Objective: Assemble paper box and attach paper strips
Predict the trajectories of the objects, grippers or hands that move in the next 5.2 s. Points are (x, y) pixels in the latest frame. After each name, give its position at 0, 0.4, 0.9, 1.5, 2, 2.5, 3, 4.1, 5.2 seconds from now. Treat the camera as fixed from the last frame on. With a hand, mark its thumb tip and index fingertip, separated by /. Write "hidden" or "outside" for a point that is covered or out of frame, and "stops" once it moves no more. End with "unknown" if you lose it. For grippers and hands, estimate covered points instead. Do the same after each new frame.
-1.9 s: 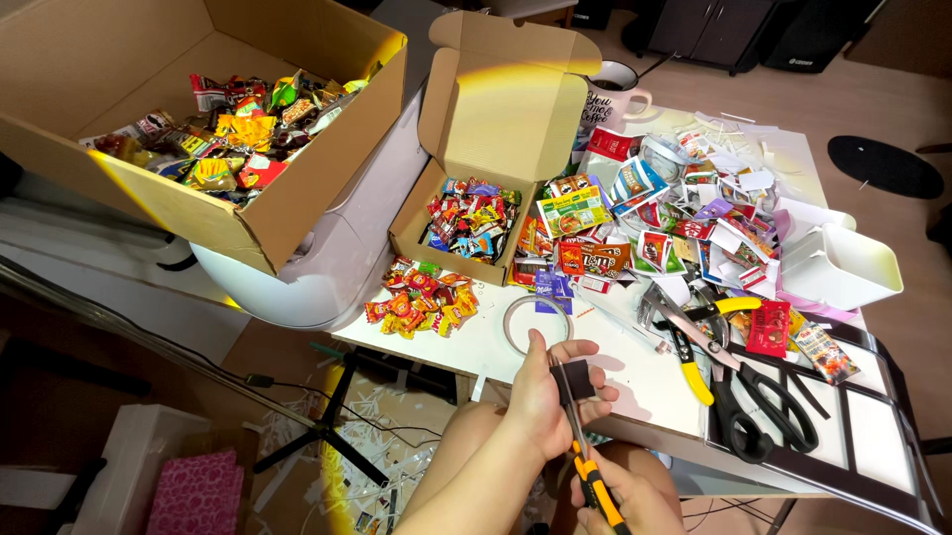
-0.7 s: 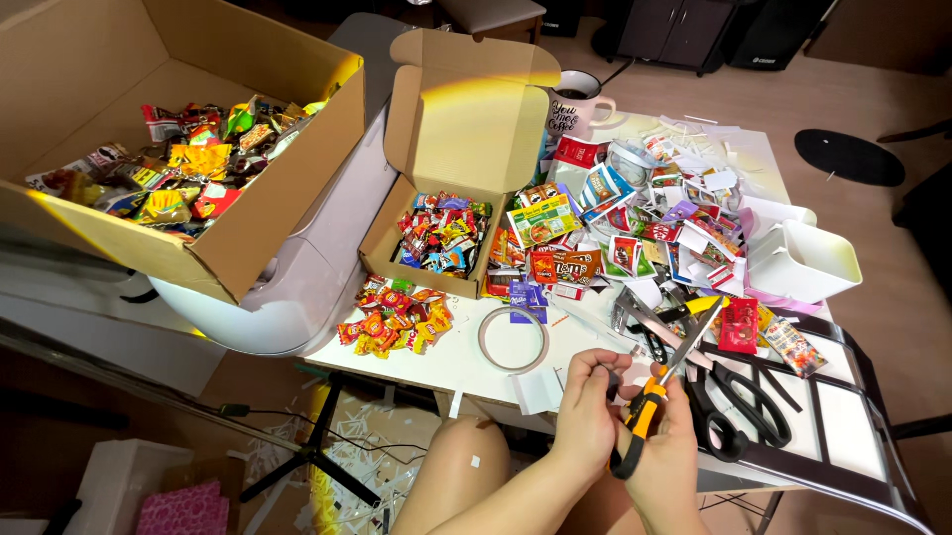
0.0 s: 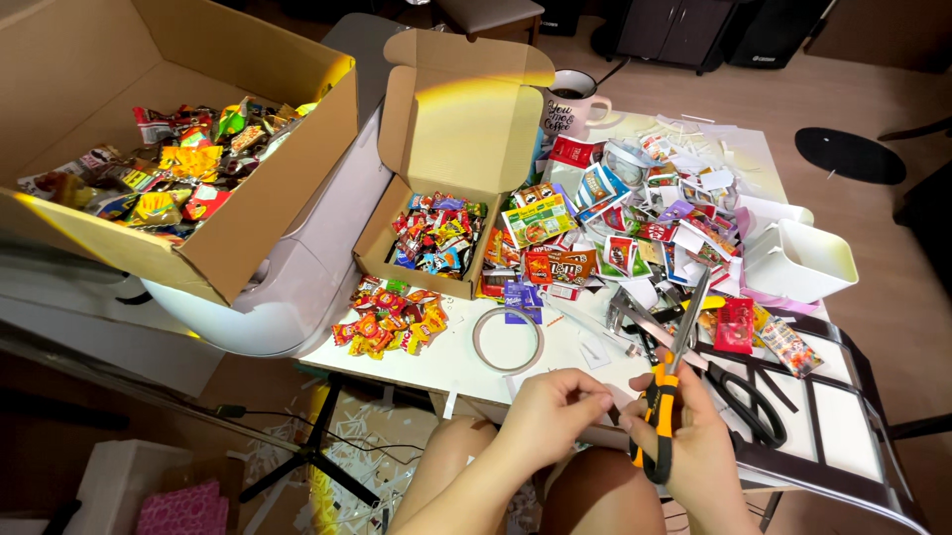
orange and black scissors: (665, 380) (572, 452) (570, 455) (568, 467) (564, 464) (568, 445) (613, 394) (600, 354) (600, 354)
small dark paper wrapper: (619, 398) (549, 346) (556, 363) (547, 371) (544, 374) (549, 360) (526, 340) (546, 440) (525, 423)
left hand: (606, 395)/(607, 398) (533, 352)/(525, 356) (531, 362)/(528, 377) (528, 380)/(551, 360) (524, 383)/(552, 365) (536, 358)/(555, 345) (522, 350)/(520, 332) (547, 433)/(546, 429) (523, 417)/(532, 418)
right hand: (626, 418)/(657, 349) (550, 503)/(551, 426) (554, 496)/(547, 445) (567, 521)/(539, 438) (567, 514)/(541, 440) (573, 494)/(552, 424) (633, 456)/(615, 376) (558, 444)/(545, 433) (533, 426)/(521, 416)

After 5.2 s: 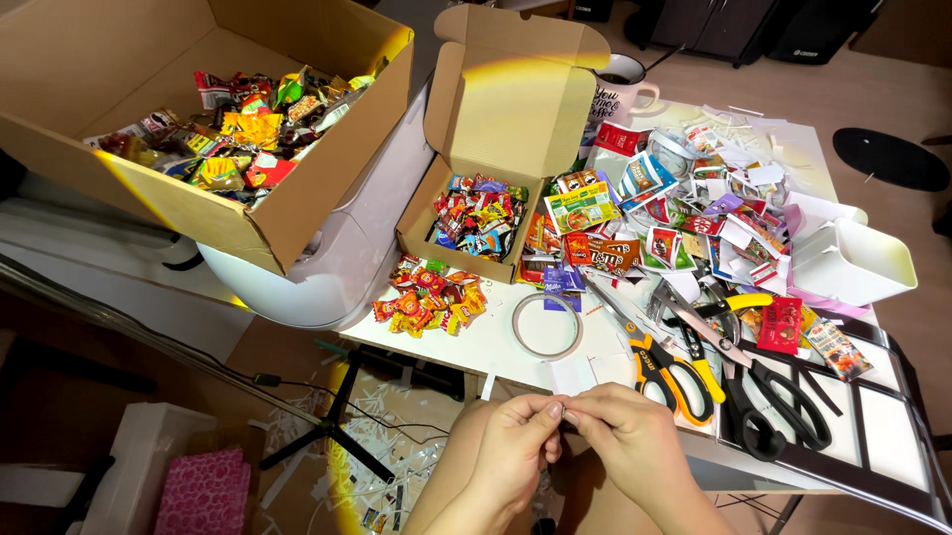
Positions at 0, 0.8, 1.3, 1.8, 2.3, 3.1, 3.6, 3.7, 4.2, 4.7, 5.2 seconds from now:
small dark paper wrapper: (562, 410) (543, 382) (547, 379) (549, 375) (557, 389) (565, 401) (564, 409) stops
left hand: (559, 405)/(567, 406) (541, 381)/(551, 379) (541, 374)/(551, 368) (540, 373)/(559, 383) (539, 377)/(547, 390) (559, 402)/(564, 403) (555, 408)/(561, 420) (556, 410)/(562, 418) stops
right hand: (573, 414)/(560, 403) (553, 388)/(544, 379) (558, 376)/(548, 367) (557, 380)/(556, 382) (584, 383)/(581, 385) (577, 404)/(564, 391) (576, 411)/(563, 400) (577, 412)/(564, 401) (574, 408)/(565, 402) (574, 413)/(566, 405) (580, 415)/(563, 406)

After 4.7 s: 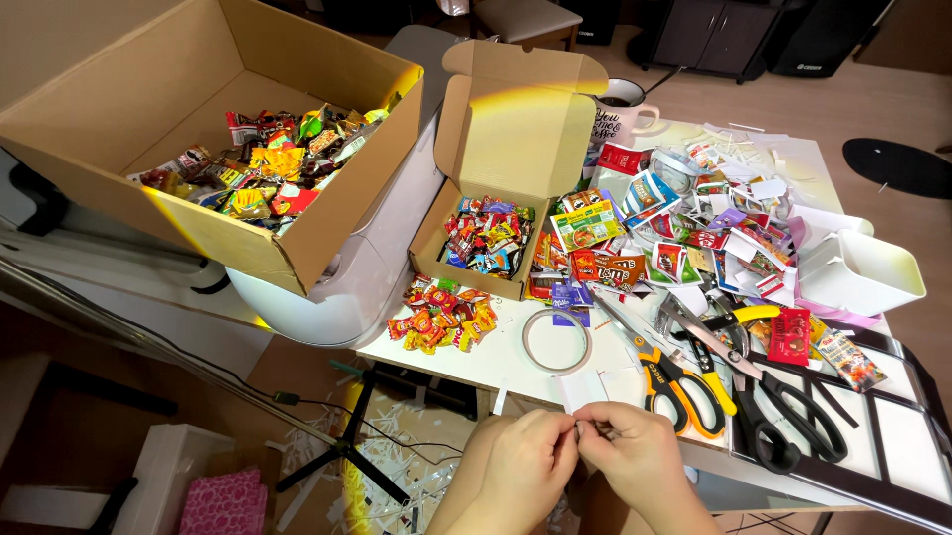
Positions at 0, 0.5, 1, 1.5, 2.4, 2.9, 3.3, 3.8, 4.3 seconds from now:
small dark paper wrapper: (576, 425) (580, 427) (519, 392) (501, 392) (581, 450) (577, 441) (557, 440) (595, 450) (584, 449)
left hand: (570, 432)/(567, 443) (569, 434)/(568, 441) (513, 400)/(514, 410) (497, 400)/(492, 411) (575, 456)/(576, 463) (568, 444)/(568, 446) (550, 440)/(543, 457) (572, 447)/(585, 443) (581, 456)/(584, 444)
right hand: (585, 431)/(577, 423) (592, 433)/(574, 424) (579, 424)/(575, 425) (572, 438)/(564, 431) (594, 452)/(587, 453) (600, 443)/(593, 437) (555, 485)/(551, 478) (605, 449)/(598, 445) (593, 454)/(589, 446)

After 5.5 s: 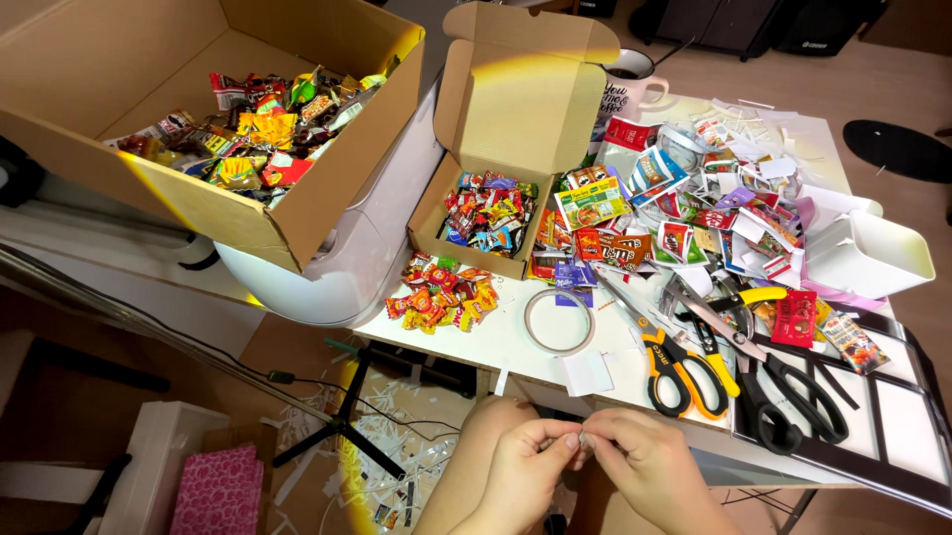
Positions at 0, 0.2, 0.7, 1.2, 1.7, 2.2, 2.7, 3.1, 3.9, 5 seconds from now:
left hand: (577, 437)/(585, 434) (575, 432)/(582, 427) (575, 435)/(582, 433) (575, 437)/(583, 440) (573, 439)/(581, 440) (571, 434)/(579, 432) (574, 435)/(582, 438) (581, 436)/(588, 437) (566, 426)/(569, 422) (563, 424)/(566, 419)

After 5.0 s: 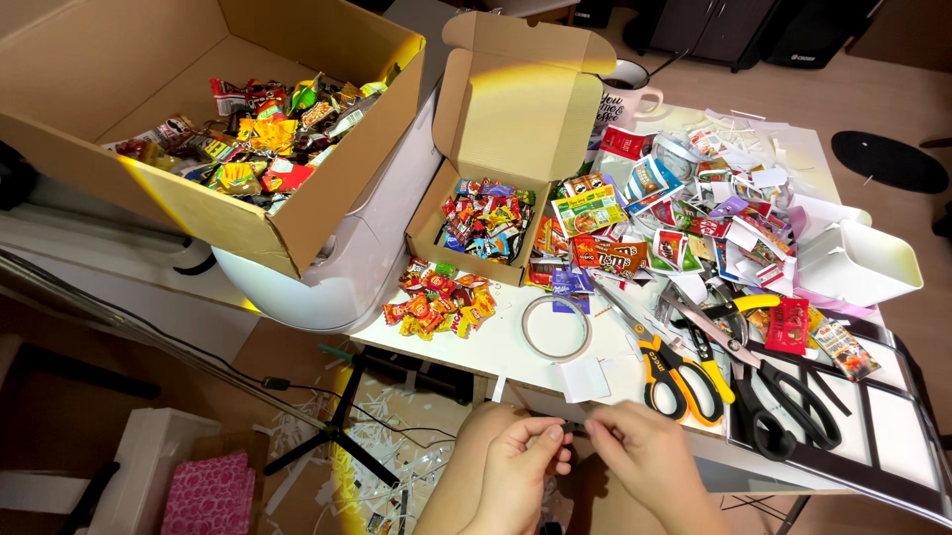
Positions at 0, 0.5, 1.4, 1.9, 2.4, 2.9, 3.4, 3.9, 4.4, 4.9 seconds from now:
small dark paper wrapper: (574, 428) (554, 424) (555, 394) (568, 363) (547, 383) (584, 411) (588, 419) (602, 434) stops
thin roll of white tape: (555, 327) (560, 315) (584, 393) (590, 344) (590, 357) (638, 388) stops
left hand: (559, 429)/(562, 424) (546, 424)/(549, 420) (550, 396)/(550, 392) (560, 368)/(561, 362) (547, 376)/(552, 371) (577, 413)/(581, 413) (582, 416)/(583, 418) (593, 427)/(596, 429) (600, 437)/(601, 436) (594, 429)/(599, 430)
right hand: (593, 426)/(591, 427) (578, 345)/(574, 338) (586, 420)/(601, 397) (597, 374)/(597, 358) (631, 413)/(649, 399) (618, 419)/(622, 412) (611, 420)/(621, 396) (620, 411)/(622, 395) (613, 410)/(617, 396) (612, 410)/(612, 395)

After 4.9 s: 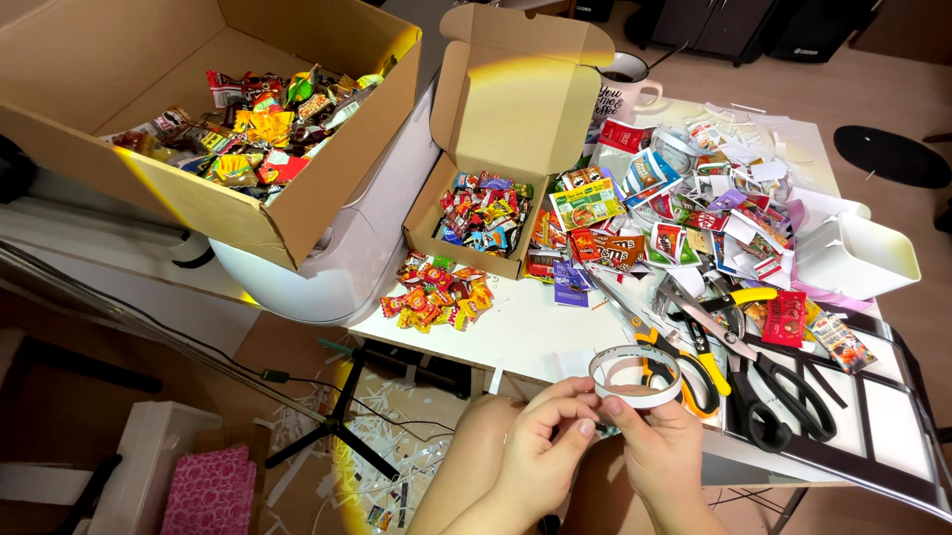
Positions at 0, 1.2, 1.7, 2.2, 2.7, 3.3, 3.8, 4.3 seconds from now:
small dark paper wrapper: (599, 427) (580, 404) (591, 418) (589, 417) (591, 416) (596, 419) (575, 397) (553, 427)
thin roll of white tape: (635, 376) (655, 355) (624, 364) (631, 373) (634, 372) (659, 395) (662, 383) (636, 384)
left hand: (591, 420)/(596, 421) (573, 403)/(574, 399) (584, 407)/(586, 416) (582, 409)/(588, 418) (588, 411)/(591, 414) (591, 409)/(589, 420) (569, 395)/(575, 403) (546, 385)/(549, 398)
right hand: (609, 401)/(610, 387) (620, 390)/(630, 377) (603, 415)/(607, 399) (602, 417)/(610, 408) (600, 415)/(610, 401) (608, 431)/(623, 426) (629, 415)/(635, 398) (590, 423)/(584, 412)

